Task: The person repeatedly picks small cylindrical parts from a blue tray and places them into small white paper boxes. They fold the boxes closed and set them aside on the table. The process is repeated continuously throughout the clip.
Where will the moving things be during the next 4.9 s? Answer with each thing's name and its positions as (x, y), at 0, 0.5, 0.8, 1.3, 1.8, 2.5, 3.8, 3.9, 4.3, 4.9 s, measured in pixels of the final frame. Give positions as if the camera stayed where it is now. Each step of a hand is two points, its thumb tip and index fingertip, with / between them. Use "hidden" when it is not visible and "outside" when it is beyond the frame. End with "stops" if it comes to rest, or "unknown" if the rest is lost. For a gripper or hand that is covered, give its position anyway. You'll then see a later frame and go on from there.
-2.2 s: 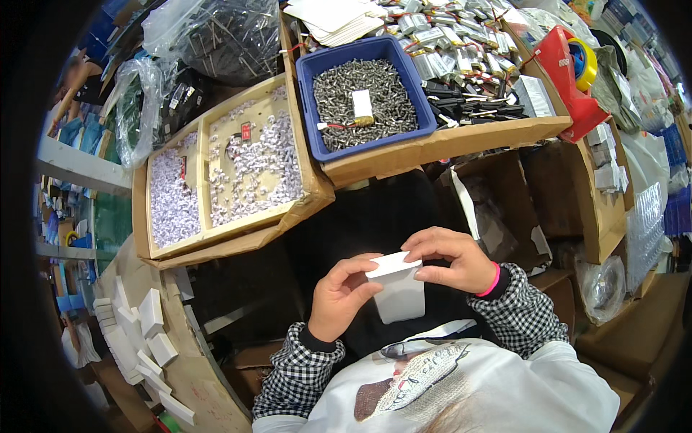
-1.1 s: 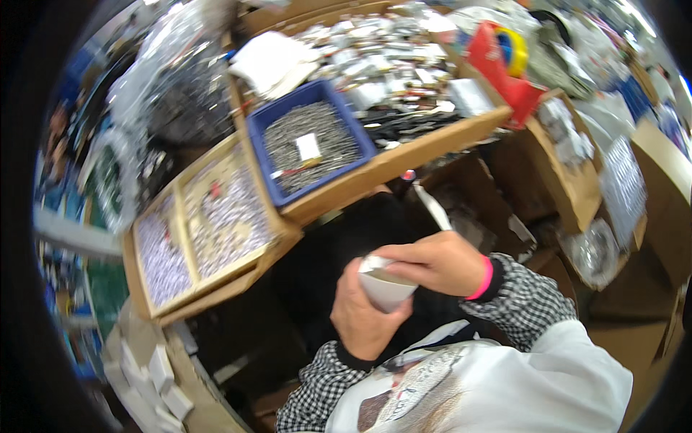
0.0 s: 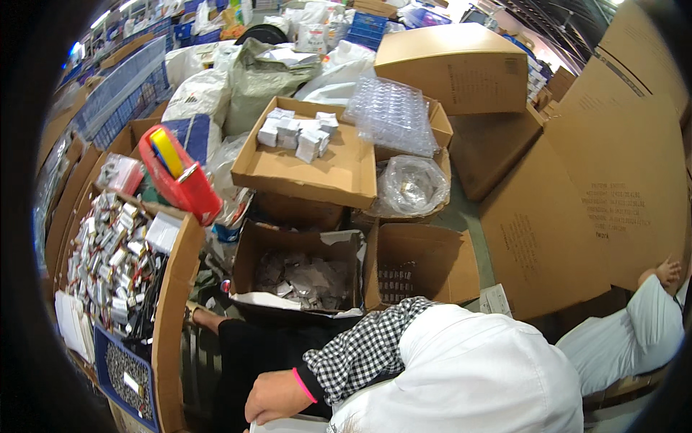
left hand: outside/(243, 427) outside/(255, 432) outside outside outside outside (279, 430)/(261, 419) (281, 432)/(262, 421) outside outside
right hand: (264, 425)/(255, 421) (273, 429)/(265, 425) outside/(248, 431) outside/(247, 430) outside/(251, 430) (260, 427)/(241, 422) (252, 350)/(236, 342) (241, 267)/(236, 266) (205, 148)/(208, 156) (180, 149)/(183, 155)

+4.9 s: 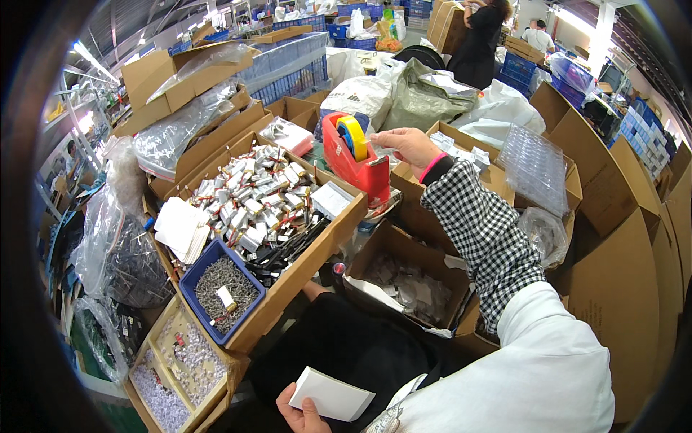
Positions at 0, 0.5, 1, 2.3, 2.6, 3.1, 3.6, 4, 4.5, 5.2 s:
small white paper box: (332, 395) (332, 394) (322, 380) (330, 392) (351, 385) (359, 374) (340, 372) (342, 372) (337, 374) (312, 381)
small translucent plastic packet: hidden hidden hidden hidden hidden hidden (333, 201) (317, 201) (255, 202) (252, 201)
piece of clear tape: (378, 148) (389, 170) (352, 259) hidden hidden hidden hidden hidden hidden hidden
left hand: (306, 399)/(294, 384) (307, 398)/(294, 383) (314, 389)/(296, 377) (321, 396)/(307, 386) (355, 396)/(313, 366) (380, 399)/(334, 361) (368, 396)/(324, 359) (369, 395)/(328, 358) (362, 397)/(322, 362) (317, 402)/(310, 363)
right hand: (371, 136)/(368, 142) (395, 166)/(391, 169) (359, 260)/(357, 261) (336, 392)/(333, 376) (334, 381)/(349, 372) (330, 272)/(329, 274) (336, 191)/(335, 181) (320, 179)/(318, 171) (273, 215)/(264, 209) (269, 206)/(254, 198)

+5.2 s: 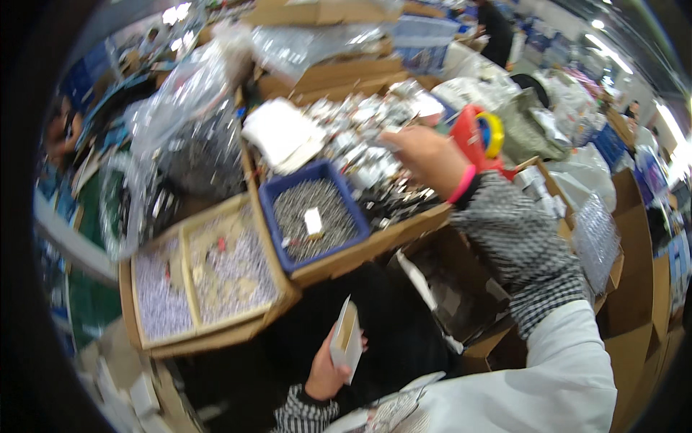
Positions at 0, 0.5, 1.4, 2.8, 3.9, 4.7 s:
small white paper box: (346, 341) (363, 352) (350, 351) (351, 334) (369, 348) (392, 381)
small translucent plastic packet: (383, 143) (358, 331) (347, 327) (346, 307) (350, 315) hidden
black USB charging cable: hidden hidden (387, 198) (376, 249) (363, 320) (362, 331)
left hand: (350, 365)/(347, 321) (340, 360)/(380, 333) (320, 369)/(373, 331) (328, 349)/(372, 322) (336, 348)/(390, 333) (397, 371)/(385, 343)
right hand: (398, 157)/(386, 141) (380, 325)/(356, 319) (393, 199)/(396, 187) (393, 248)/(379, 238) (351, 300)/(352, 286) (356, 324)/(354, 319)

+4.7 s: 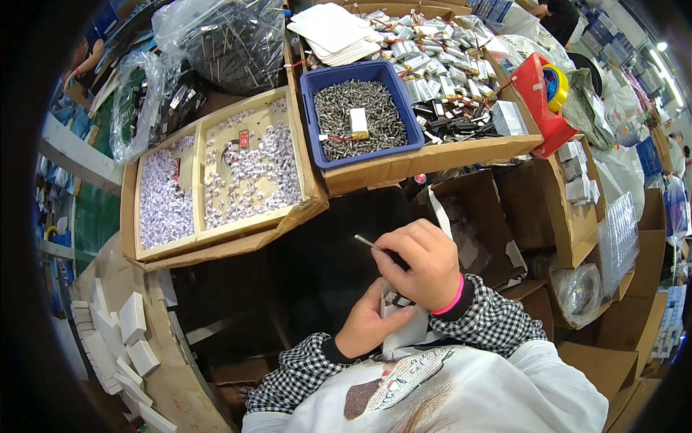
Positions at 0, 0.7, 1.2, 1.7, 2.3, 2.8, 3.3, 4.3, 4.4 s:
small white paper box: (404, 325) (401, 315) (404, 305) (383, 292) (385, 294) (379, 291) (381, 294) (399, 298) (400, 298)
small translucent plastic packet: hidden hidden (399, 284) (389, 292) (393, 297) (406, 280) (387, 278) (407, 267) (407, 269)
black USB charging cable: (389, 260) (392, 277) hidden hidden hidden hidden hidden hidden hidden
left hand: (413, 314)/(406, 279) (411, 315)/(401, 284) (408, 328)/(398, 288) (384, 312)/(378, 276) (385, 306)/(376, 282) (383, 304)/(369, 279) (392, 314)/(373, 274) (395, 322)/(390, 289) (396, 321)/(391, 289)
right hand: (383, 250)/(384, 243) (393, 286)/(391, 261) (411, 287)/(407, 275) (412, 285)/(399, 274) (424, 300)/(402, 282) (430, 292)/(415, 277) (421, 269)/(412, 261) (427, 243)/(419, 239) (424, 249)/(417, 246)

